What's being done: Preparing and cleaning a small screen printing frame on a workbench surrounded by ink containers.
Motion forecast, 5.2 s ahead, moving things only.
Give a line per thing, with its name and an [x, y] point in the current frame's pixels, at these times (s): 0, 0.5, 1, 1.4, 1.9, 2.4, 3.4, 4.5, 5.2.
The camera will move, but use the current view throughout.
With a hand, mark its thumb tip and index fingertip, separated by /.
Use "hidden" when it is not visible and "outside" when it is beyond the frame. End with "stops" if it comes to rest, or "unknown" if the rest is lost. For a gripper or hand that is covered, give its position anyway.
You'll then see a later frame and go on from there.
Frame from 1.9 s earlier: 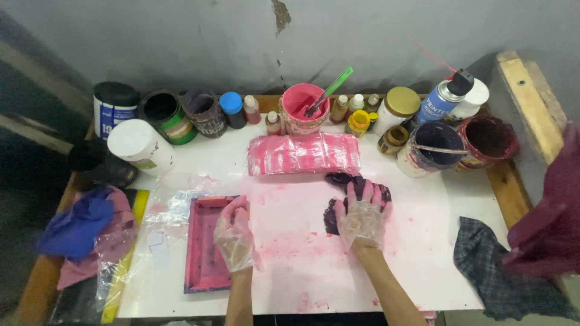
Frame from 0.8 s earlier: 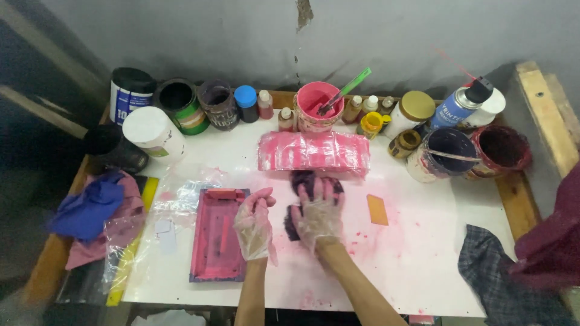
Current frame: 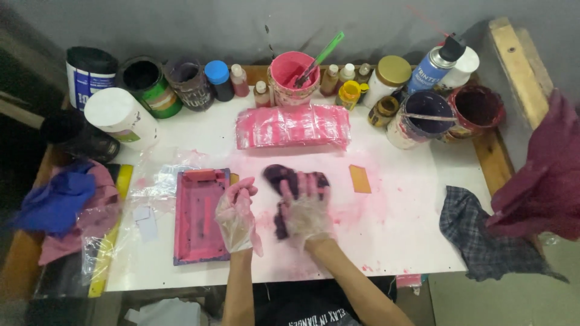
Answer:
dark floral rag: [292, 188] [329, 172] [300, 179] [319, 163] [313, 158] [310, 152] [311, 152] [359, 139] [392, 202]
left hand: [248, 189]/[252, 178] [272, 185]/[272, 171] [322, 184]/[311, 151] [319, 187]/[314, 154] [317, 155]/[304, 134] [300, 152]/[303, 164] [339, 183]/[307, 131] [310, 159]/[313, 146] [363, 221]/[380, 197]
right hand: [286, 204]/[287, 182] [342, 170]/[337, 159] [307, 177]/[301, 166] [302, 176]/[299, 156] [317, 153]/[310, 140] [308, 173]/[319, 146] [304, 152]/[303, 149] [351, 147]/[362, 128] [365, 226]/[368, 202]

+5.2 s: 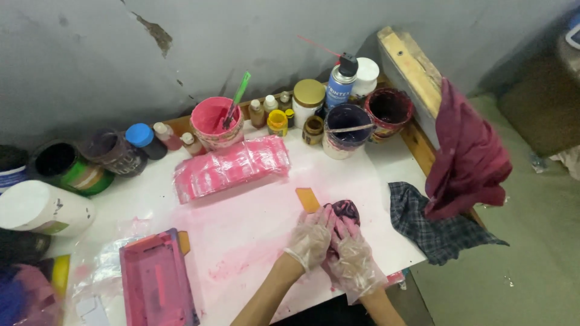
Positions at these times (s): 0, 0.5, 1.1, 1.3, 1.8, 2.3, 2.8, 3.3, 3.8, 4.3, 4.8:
dark floral rag: [344, 215] [313, 163] [313, 230] [262, 237] [289, 223] [219, 269] [236, 263] [291, 262] [253, 290] [277, 283] [285, 276]
left hand: [324, 240]/[334, 212] [303, 212]/[297, 186] [258, 222]/[249, 201] [249, 229]/[238, 207] [168, 247]/[170, 246] [159, 271]/[151, 260] [190, 282]/[185, 270] [212, 290]/[207, 277] [254, 292]/[231, 264] [291, 280]/[273, 267] [298, 280]/[278, 263]
right hand: [327, 245]/[323, 221] [299, 184]/[300, 162] [298, 256]/[295, 227] [243, 289]/[240, 247] [277, 258]/[274, 222] [228, 299]/[209, 271] [239, 303]/[225, 262] [290, 299]/[278, 265] [248, 276]/[239, 260] [254, 197]/[261, 220] [258, 195]/[262, 211]

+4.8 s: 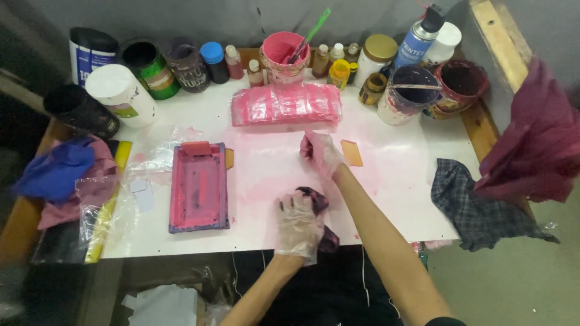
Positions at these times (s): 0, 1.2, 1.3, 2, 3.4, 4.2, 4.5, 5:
dark floral rag: [314, 210] [252, 188] [248, 192] [302, 208] hidden [324, 157] [356, 136] [249, 136]
small pink screen printing frame: [198, 187] [198, 187] [189, 188] stops
left hand: [326, 214]/[309, 198] [264, 196]/[249, 174] [258, 205]/[243, 181] [306, 233]/[301, 202] [402, 260]/[440, 219] [333, 172]/[320, 149] [362, 163]/[361, 138] [241, 159]/[238, 142]
right hand: [307, 129]/[307, 144] [332, 138]/[310, 132] [329, 139]/[305, 132] [336, 140]/[303, 135] [472, 132]/[428, 124] [375, 139]/[347, 128] [351, 134]/[341, 125] unknown

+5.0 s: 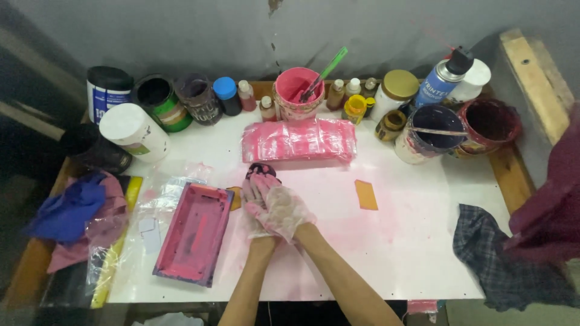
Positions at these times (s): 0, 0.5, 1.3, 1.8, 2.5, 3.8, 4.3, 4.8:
dark floral rag: [261, 175] [386, 166] [269, 185] [275, 196] [312, 194] [305, 195] [250, 179] [293, 197]
small ink-stained orange squeegee: [207, 192] [207, 192] [207, 192] [207, 192] [208, 187] [187, 184] [257, 188] [265, 188]
left hand: [252, 200]/[249, 180] [388, 192]/[391, 169] [301, 208]/[301, 189] [208, 226]/[213, 212] [213, 190]/[212, 188] [193, 193]/[195, 192] [238, 185]/[242, 178] [257, 181]/[254, 165]

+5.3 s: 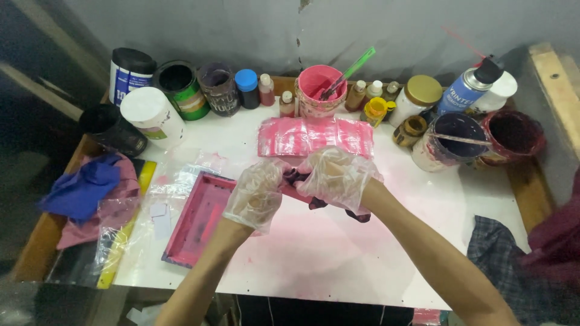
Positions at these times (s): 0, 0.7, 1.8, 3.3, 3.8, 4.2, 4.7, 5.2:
dark floral rag: [317, 195] [336, 172] [311, 163] [344, 214] [344, 214] [340, 214] [313, 180] [320, 184]
small ink-stained orange squeegee: [292, 189] [289, 186] [295, 183] [290, 178] [350, 168] [371, 175] [370, 175] [350, 203]
left hand: [287, 186]/[285, 175] [285, 177]/[278, 180] [289, 172]/[288, 173] [281, 168]/[286, 167] [310, 183]/[303, 166] [287, 183]/[288, 189] [293, 173]/[295, 181] [292, 172]/[297, 167]
right hand: [292, 182]/[295, 181] [325, 155]/[309, 141] [299, 175]/[302, 174] [307, 176]/[308, 169] [363, 166]/[364, 159] [382, 165]/[381, 166] [382, 161]/[377, 172] [353, 192]/[350, 192]

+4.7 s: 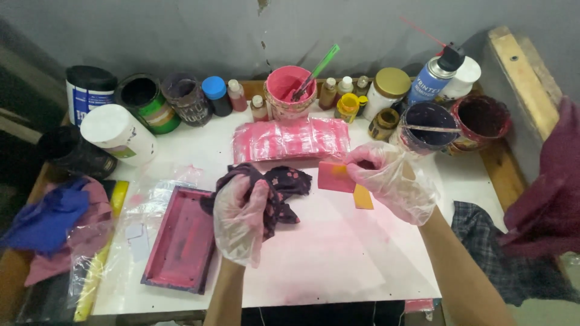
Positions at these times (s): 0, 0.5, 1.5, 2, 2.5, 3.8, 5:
dark floral rag: [270, 192] [278, 195] [269, 187] [285, 193] [281, 191] [282, 190] [285, 186]
small ink-stained orange squeegee: [336, 177] [321, 206] [321, 203] [330, 200] [324, 210] [320, 208] [323, 213]
left hand: [262, 181]/[265, 190] [261, 181]/[266, 175] [325, 187]/[318, 189] [302, 189]/[295, 185] [319, 196]/[312, 199] [325, 202]/[317, 203] [317, 208]/[306, 199]
right hand: [348, 161]/[344, 172] [324, 194]/[321, 194] [320, 190]/[320, 192] [332, 186]/[327, 186] [324, 194]/[314, 192] [326, 192]/[314, 187] [323, 199]/[318, 195]

